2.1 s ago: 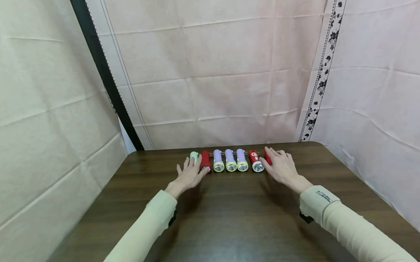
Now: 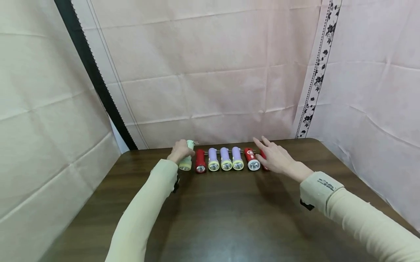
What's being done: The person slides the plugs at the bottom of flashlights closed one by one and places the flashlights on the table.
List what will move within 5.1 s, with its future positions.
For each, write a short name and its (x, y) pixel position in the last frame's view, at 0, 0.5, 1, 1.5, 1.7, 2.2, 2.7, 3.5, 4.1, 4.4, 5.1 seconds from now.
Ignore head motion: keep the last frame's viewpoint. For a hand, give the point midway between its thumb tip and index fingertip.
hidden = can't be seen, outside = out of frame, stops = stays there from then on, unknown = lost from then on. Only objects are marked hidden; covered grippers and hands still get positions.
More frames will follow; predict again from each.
mint green flashlight: (188, 157) (196, 152) (206, 149) (215, 155) (216, 155) (217, 155) (216, 155) (218, 159) (198, 177) (196, 185) (196, 192)
left hand: (189, 153) (197, 148) (209, 144) (216, 153) (218, 154) (220, 155) (220, 155) (223, 158) (206, 170) (201, 179) (202, 181)
right hand: (254, 147) (247, 146) (242, 147) (235, 155) (232, 158) (229, 161) (230, 161) (233, 160) (236, 164) (237, 168) (238, 170)

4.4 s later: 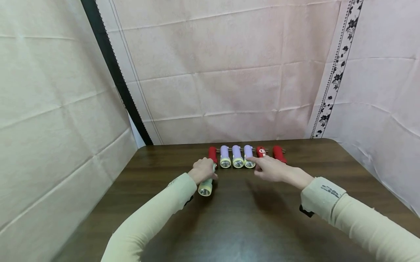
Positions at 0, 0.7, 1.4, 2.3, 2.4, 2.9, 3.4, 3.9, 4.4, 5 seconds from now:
plain red flashlight: (213, 155) (213, 155) (212, 158) (213, 149) (214, 148) (225, 149) (231, 149) (234, 149) (236, 151) (236, 154)
left hand: (213, 175) (214, 177) (213, 154) (214, 147) (216, 145) (226, 148) (234, 148) (238, 149) (240, 151) (241, 153)
right hand: (249, 166) (250, 168) (250, 167) (251, 159) (250, 156) (246, 153) stops

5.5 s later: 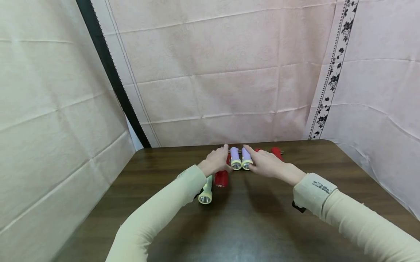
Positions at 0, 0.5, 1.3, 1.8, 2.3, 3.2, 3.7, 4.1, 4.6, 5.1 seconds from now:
plain red flashlight: (222, 172) (219, 186) stops
purple flashlight with yellow rim: (221, 159) (221, 159) (221, 159) (221, 159) (226, 157) (214, 149) (219, 149) (224, 151) (227, 149) (230, 153)
left hand: (228, 161) (225, 178) (227, 180) (224, 158) (225, 152) (215, 148) (221, 150) (225, 153) (228, 151) (232, 154)
right hand: (245, 155) (244, 161) (243, 162) (246, 162) (251, 164) (247, 155) (242, 157) (240, 157) (242, 156) (244, 156)

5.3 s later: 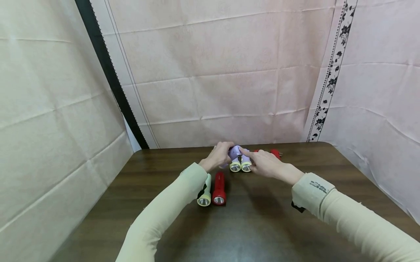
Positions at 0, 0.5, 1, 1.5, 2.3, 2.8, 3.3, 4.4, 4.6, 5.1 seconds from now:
purple flashlight with yellow rim: (232, 154) (232, 162) (233, 182) (233, 187) stops
purple flashlight with yellow rim: (235, 164) (235, 164) (235, 164) (235, 164) (235, 164) (235, 164) (238, 157) (233, 143) (235, 147) (238, 145)
left hand: (232, 155) (238, 154) (238, 172) (237, 178) (239, 179) (234, 152) (235, 153) (233, 146) (234, 149) (237, 149)

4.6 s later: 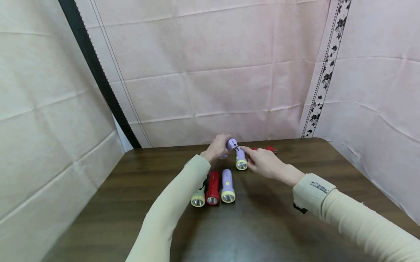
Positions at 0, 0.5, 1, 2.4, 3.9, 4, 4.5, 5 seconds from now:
purple flashlight with yellow rim: (229, 147) (232, 147) (235, 147) (235, 152) (241, 187) stops
left hand: (229, 147) (232, 147) (234, 147) (237, 149) (245, 177) (246, 178) (248, 168) (244, 153)
right hand: (242, 154) (241, 154) (243, 154) (245, 148) (254, 156) (254, 155) (258, 155) (259, 155)

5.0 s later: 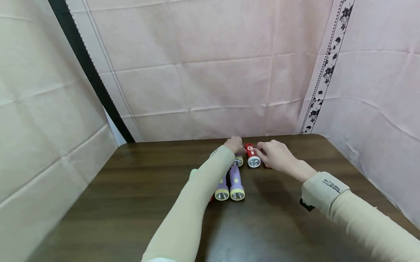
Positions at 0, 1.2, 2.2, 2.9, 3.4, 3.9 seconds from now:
purple flashlight with yellow rim: (238, 157) (227, 149) (230, 151) (232, 152) (218, 150) (180, 169)
left hand: (240, 149) (226, 147) (231, 150) (235, 152) (222, 146) (191, 156)
right hand: (255, 152) (255, 158) (240, 155) stops

